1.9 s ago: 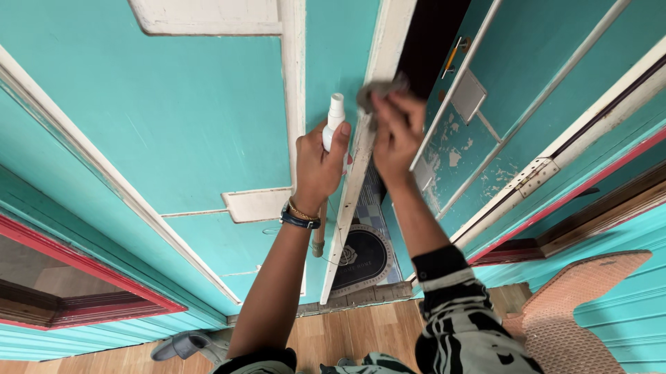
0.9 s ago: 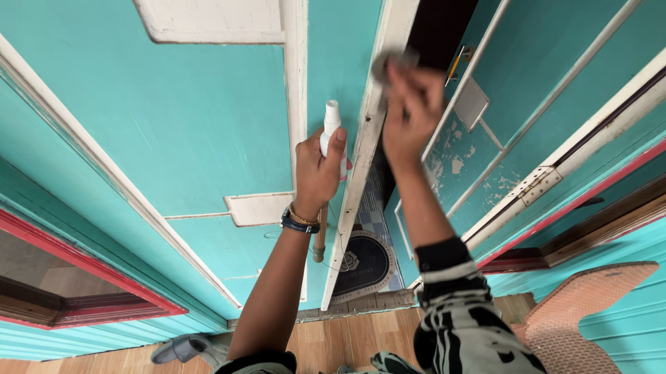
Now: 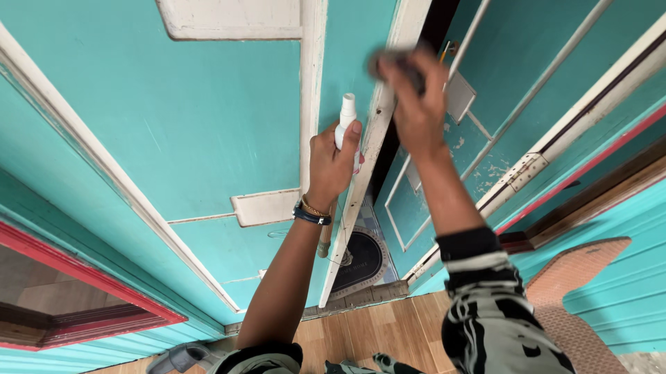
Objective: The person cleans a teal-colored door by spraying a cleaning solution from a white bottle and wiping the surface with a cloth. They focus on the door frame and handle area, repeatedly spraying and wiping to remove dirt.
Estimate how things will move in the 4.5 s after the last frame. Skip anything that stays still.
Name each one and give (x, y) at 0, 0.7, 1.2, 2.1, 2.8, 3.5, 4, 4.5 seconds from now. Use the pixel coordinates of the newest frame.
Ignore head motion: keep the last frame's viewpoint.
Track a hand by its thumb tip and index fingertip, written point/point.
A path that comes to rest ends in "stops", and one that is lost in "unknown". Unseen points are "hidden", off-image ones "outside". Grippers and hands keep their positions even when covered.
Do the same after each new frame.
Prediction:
right hand: (401, 81)/(385, 62) (397, 72)/(384, 57) (394, 92)/(377, 77) (402, 77)/(393, 49) (384, 103)/(374, 82) (406, 42)/(401, 1) (405, 71)/(397, 41) (418, 112)/(413, 100)

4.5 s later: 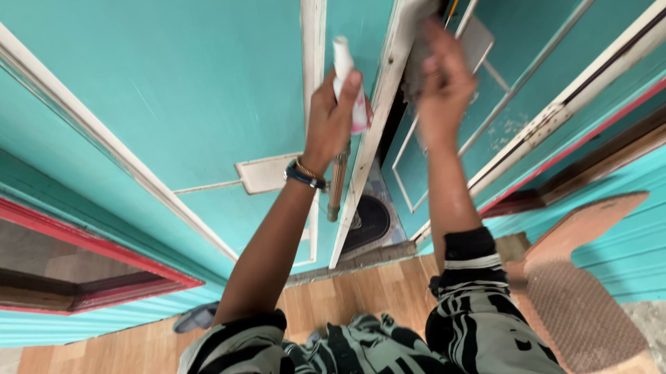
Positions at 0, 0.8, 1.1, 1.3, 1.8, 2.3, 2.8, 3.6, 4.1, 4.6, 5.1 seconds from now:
left hand: (357, 73)/(364, 84) (348, 143)/(344, 140) (367, 155)/(348, 137) (370, 164)/(344, 141) (371, 156)/(379, 139) (378, 154)/(386, 144) (367, 142)/(332, 104) (362, 148)/(344, 105) stops
right hand: (433, 55)/(428, 39) (400, 81)/(400, 60) (411, 130)/(401, 115) (407, 138)/(391, 126) (406, 148)/(393, 140) (404, 151)/(392, 142) (418, 77)/(425, 53) (393, 102)/(385, 83) (391, 103)/(384, 82) (405, 83)/(398, 65) (406, 74)/(400, 57)

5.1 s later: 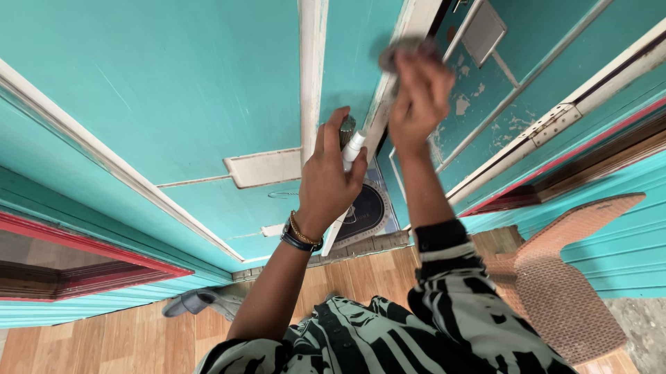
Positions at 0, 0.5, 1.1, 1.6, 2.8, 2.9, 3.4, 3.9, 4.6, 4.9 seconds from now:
right hand: (405, 74)/(400, 57) (407, 70)/(400, 56) (404, 81)/(395, 63) (416, 65)/(405, 48) (393, 102)/(400, 87) (384, 119)/(391, 106) (395, 100)/(405, 84) (404, 80)/(414, 64) (385, 120)/(377, 101) (409, 55)/(404, 35)

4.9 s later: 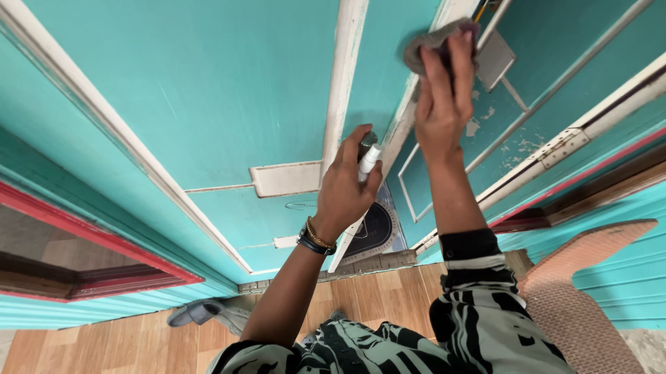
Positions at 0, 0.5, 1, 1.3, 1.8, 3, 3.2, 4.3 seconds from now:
right hand: (429, 73)/(426, 55) (421, 77)/(415, 69) (414, 107)/(401, 98) (416, 105)/(414, 88) (416, 100)/(417, 82) (394, 147)/(397, 147) (407, 120)/(419, 115) (417, 107)/(429, 99)

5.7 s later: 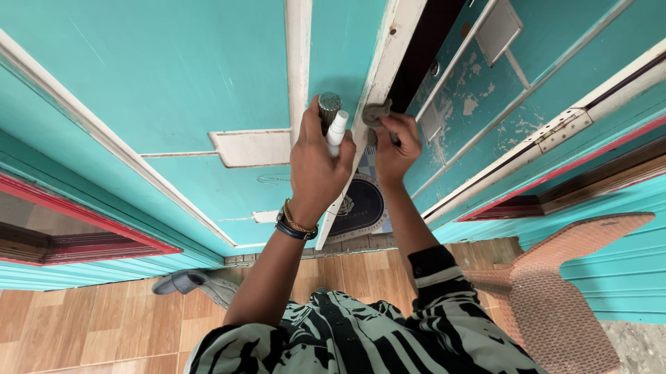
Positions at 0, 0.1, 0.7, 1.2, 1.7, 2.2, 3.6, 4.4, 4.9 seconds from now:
left hand: (346, 134)/(315, 94) (346, 134)/(316, 95) (350, 136)/(324, 96) (353, 139)/(327, 96) (347, 142)/(341, 99) (361, 152)/(350, 103) (359, 154)/(356, 101) (367, 153)/(355, 101) (365, 156)/(352, 104)
right hand: (375, 118)/(381, 116) (386, 103)/(389, 97) (390, 100)/(390, 93) (384, 103)/(384, 98) (378, 121)/(377, 114) (376, 124)/(383, 113) (411, 103)/(409, 94) (417, 102)/(427, 95) (417, 101)/(428, 92)

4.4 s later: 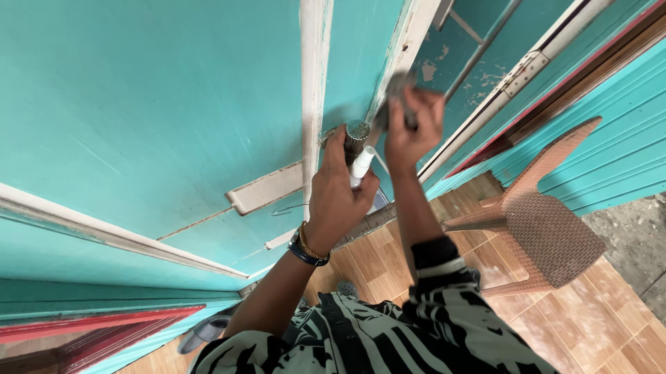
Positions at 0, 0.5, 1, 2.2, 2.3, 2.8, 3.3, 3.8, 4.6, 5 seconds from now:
left hand: (368, 172)/(339, 124) (368, 176)/(338, 129) (353, 185)/(335, 138) (347, 183)/(324, 159) (346, 184)/(324, 159) (345, 186)/(314, 158) (343, 185)/(311, 156) (350, 189)/(314, 158) (346, 189)/(318, 161) (354, 192)/(320, 157)
right hand: (394, 101)/(403, 93) (393, 100)/(403, 90) (378, 135)/(387, 128) (377, 117)/(390, 111) (384, 95)/(397, 91) (370, 105)/(381, 102) (360, 124)/(368, 123) (364, 134)/(369, 134) (385, 142)/(395, 137) (375, 119)/(380, 108)

